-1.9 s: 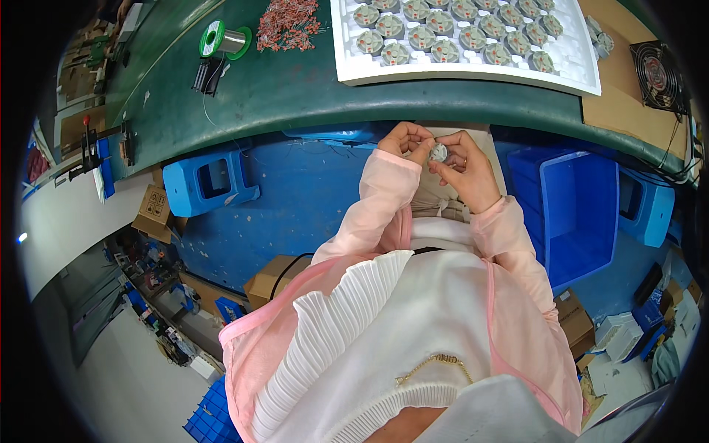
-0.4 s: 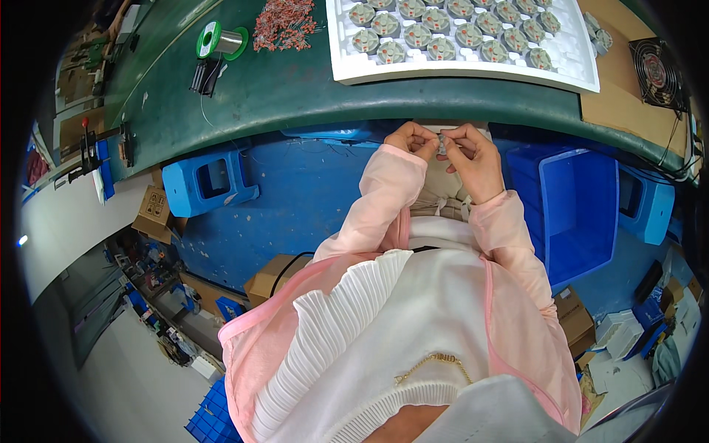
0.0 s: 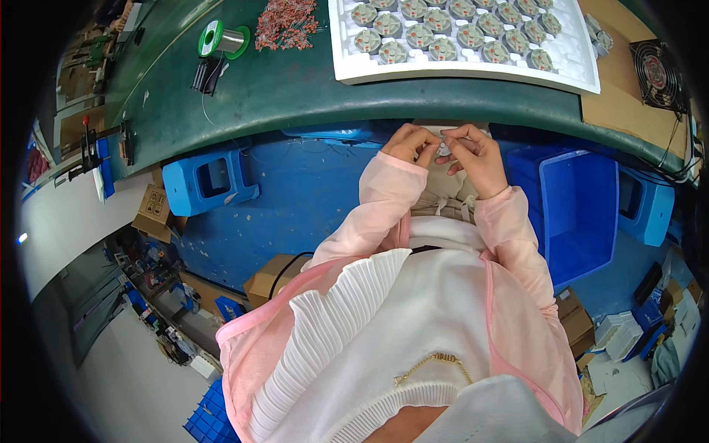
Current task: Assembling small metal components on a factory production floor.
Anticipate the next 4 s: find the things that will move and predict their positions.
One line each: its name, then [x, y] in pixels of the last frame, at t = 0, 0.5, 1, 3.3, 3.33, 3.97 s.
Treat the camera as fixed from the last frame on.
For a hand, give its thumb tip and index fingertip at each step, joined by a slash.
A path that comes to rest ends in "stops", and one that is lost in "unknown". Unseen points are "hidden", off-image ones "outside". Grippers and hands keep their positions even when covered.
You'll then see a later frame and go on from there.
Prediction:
small round metal motor: [443, 147] [445, 147] [471, 142] [555, 51] stops
small round metal motor: hidden hidden hidden [621, 78] [621, 82] [445, 151]
left hand: [432, 150]/[436, 147] [436, 154]/[441, 147] [437, 147]/[443, 133] [433, 151]/[441, 144] [432, 151]/[441, 144] [323, 91]/[326, 82]
right hand: [448, 143]/[445, 139] [452, 146]/[443, 138] [475, 148]/[470, 131] [615, 82]/[621, 69] [613, 86]/[620, 72] [450, 167]/[441, 136]

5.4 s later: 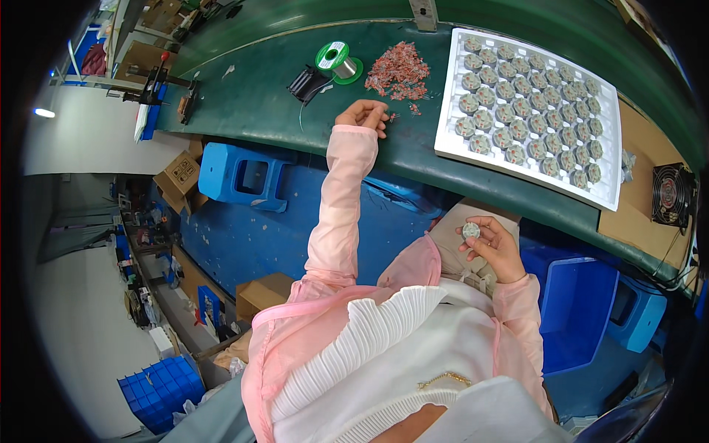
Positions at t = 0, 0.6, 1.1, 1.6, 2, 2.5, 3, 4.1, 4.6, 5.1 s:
small round metal motor: [471, 230] [484, 218] [483, 226] [483, 219] [475, 223] [474, 222] [475, 223] [479, 225] [483, 224] [484, 221]
tiny red wired component: [391, 116] [470, 207] [479, 212] [474, 213] hidden hidden hidden hidden hidden hidden
left hand: [379, 112]/[380, 110] [458, 215]/[463, 207] [472, 220]/[477, 209] [470, 219]/[472, 213] [470, 216]/[471, 213] [470, 214]/[471, 212] [471, 215]/[472, 211] [476, 224]/[475, 221] [474, 225]/[478, 222] [477, 228]/[485, 225]
right hand: [469, 242]/[468, 221] [474, 224]/[472, 211] [475, 230]/[475, 224] [478, 231]/[482, 215] [471, 237]/[478, 216] [470, 237]/[477, 215] [471, 238]/[477, 214] [484, 225]/[483, 219] [489, 222]/[486, 216] [491, 222]/[485, 215]

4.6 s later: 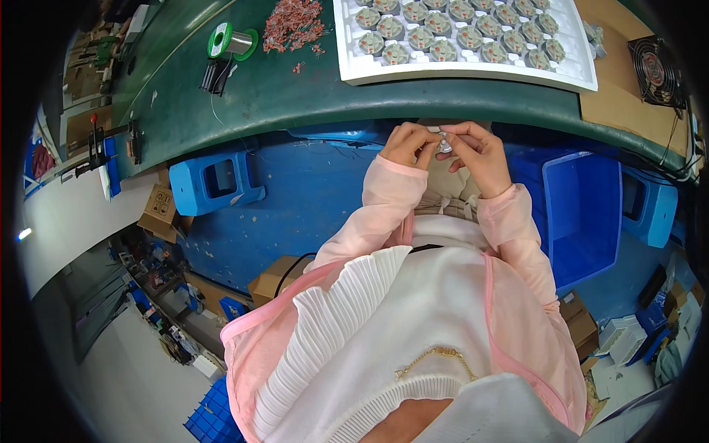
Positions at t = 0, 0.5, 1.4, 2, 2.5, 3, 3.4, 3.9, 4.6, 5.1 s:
small round metal motor: [443, 143] [444, 139] [594, 75] [572, 68] stops
small round metal motor: hidden hidden hidden hidden [584, 51] [582, 58] [608, 86] [573, 103] [446, 157] [457, 140]
tiny red wired component: hidden hidden hidden hidden hidden hidden hidden hidden [304, 65] [358, 93]
right hand: [449, 139]/[443, 133] [452, 138]/[442, 133] [581, 91]/[585, 69] [582, 80]/[575, 65] [584, 70]/[585, 49] [582, 69]/[583, 56] [621, 97]/[604, 82] [589, 113]/[567, 82] [451, 145]/[436, 147] [454, 155]/[449, 126]

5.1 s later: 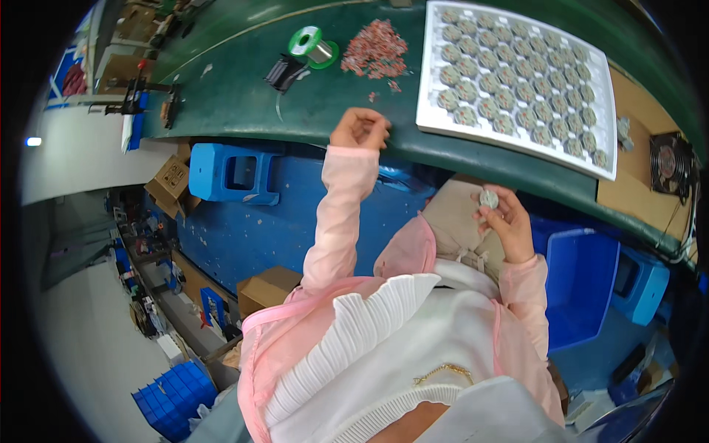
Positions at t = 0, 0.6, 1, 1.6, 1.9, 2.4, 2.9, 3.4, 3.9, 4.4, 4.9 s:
small round metal motor: [489, 199] [482, 206] [482, 205] [470, 200] [467, 202] [467, 202] [468, 201] [471, 202] [472, 201] [475, 201] [478, 200]
tiny red wired component: [415, 136] [468, 197] [469, 194] [465, 191] hidden hidden hidden hidden hidden hidden hidden
left hand: [386, 130]/[385, 124] [459, 203]/[465, 194] [464, 199]/[466, 189] [461, 196]/[461, 191] [463, 195]/[463, 190] [461, 194]/[462, 189] [463, 195]/[463, 190] [466, 204]/[468, 199] [466, 202]/[468, 198] [469, 204]/[473, 199] [468, 204]/[476, 202]
right hand: [483, 212]/[484, 186] [471, 208]/[472, 204] [472, 208]/[472, 204] [466, 217]/[472, 193] [464, 219]/[469, 194] [465, 218]/[469, 195] [467, 214]/[469, 196] [475, 204]/[474, 198] [476, 204]/[476, 198] [482, 201]/[480, 193] [482, 202]/[477, 195]

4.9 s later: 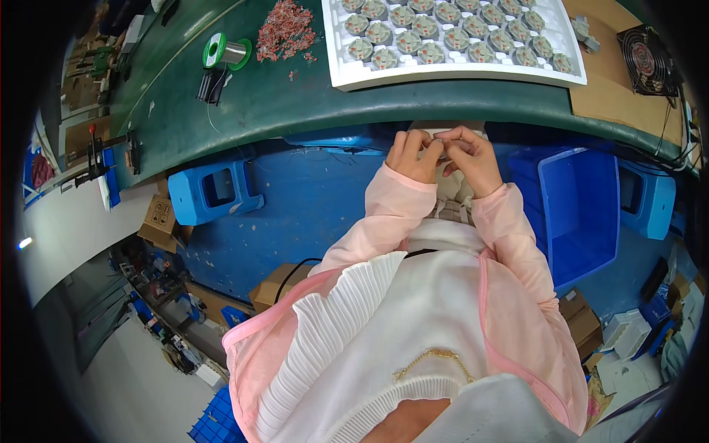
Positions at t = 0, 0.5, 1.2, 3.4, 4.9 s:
small round metal motor: [442, 145] [444, 147] [441, 145] [555, 38] [555, 38]
small round metal motor: hidden hidden hidden [588, 46] [616, 80]
left hand: [429, 153]/[437, 148] [433, 151]/[435, 146] [432, 150]/[430, 146] [426, 148]/[431, 143] [329, 115]/[333, 107]
right hand: [445, 146]/[438, 140] [449, 142]/[442, 137] [445, 141]/[439, 134] [579, 55]/[582, 38] [612, 79]/[610, 65]

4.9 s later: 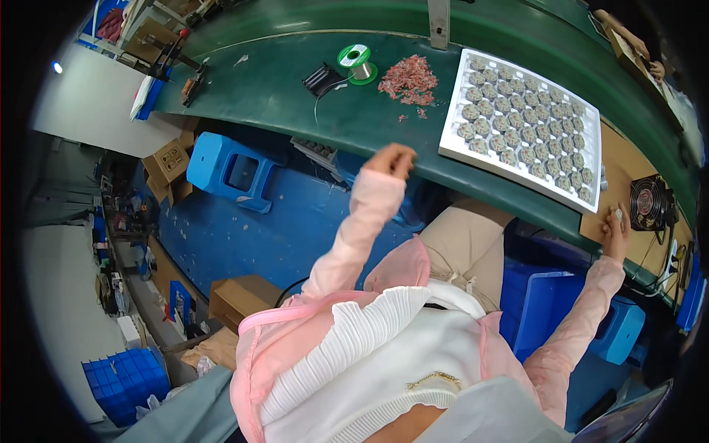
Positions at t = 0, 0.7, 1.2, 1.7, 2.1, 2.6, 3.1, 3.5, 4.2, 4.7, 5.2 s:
small round metal motor: [617, 215] [467, 233] [458, 229] [457, 227] [445, 208] [456, 205] [458, 217] [456, 214] [463, 209] [476, 221] [478, 226]
tiny red wired component: hidden [396, 118] [407, 129] hidden hidden hidden hidden hidden hidden [462, 203] [464, 214]
left hand: [409, 164]/[415, 160] [387, 127]/[389, 126] [391, 129]/[397, 121] [395, 129]/[393, 128] [376, 116]/[370, 113] [381, 108]/[388, 106] [399, 117]/[401, 113] [399, 125]/[403, 120] [421, 166]/[427, 154] [449, 212]/[459, 202] [457, 215]/[462, 207]
right hand: [614, 214]/[616, 203] [464, 246]/[464, 222] [451, 244]/[450, 219] [451, 242]/[450, 216] [437, 219]/[439, 199] [446, 217]/[447, 197] [446, 227]/[451, 202] [450, 231]/[448, 204] [452, 213]/[450, 199] [463, 218]/[463, 217] [467, 221]/[466, 217]

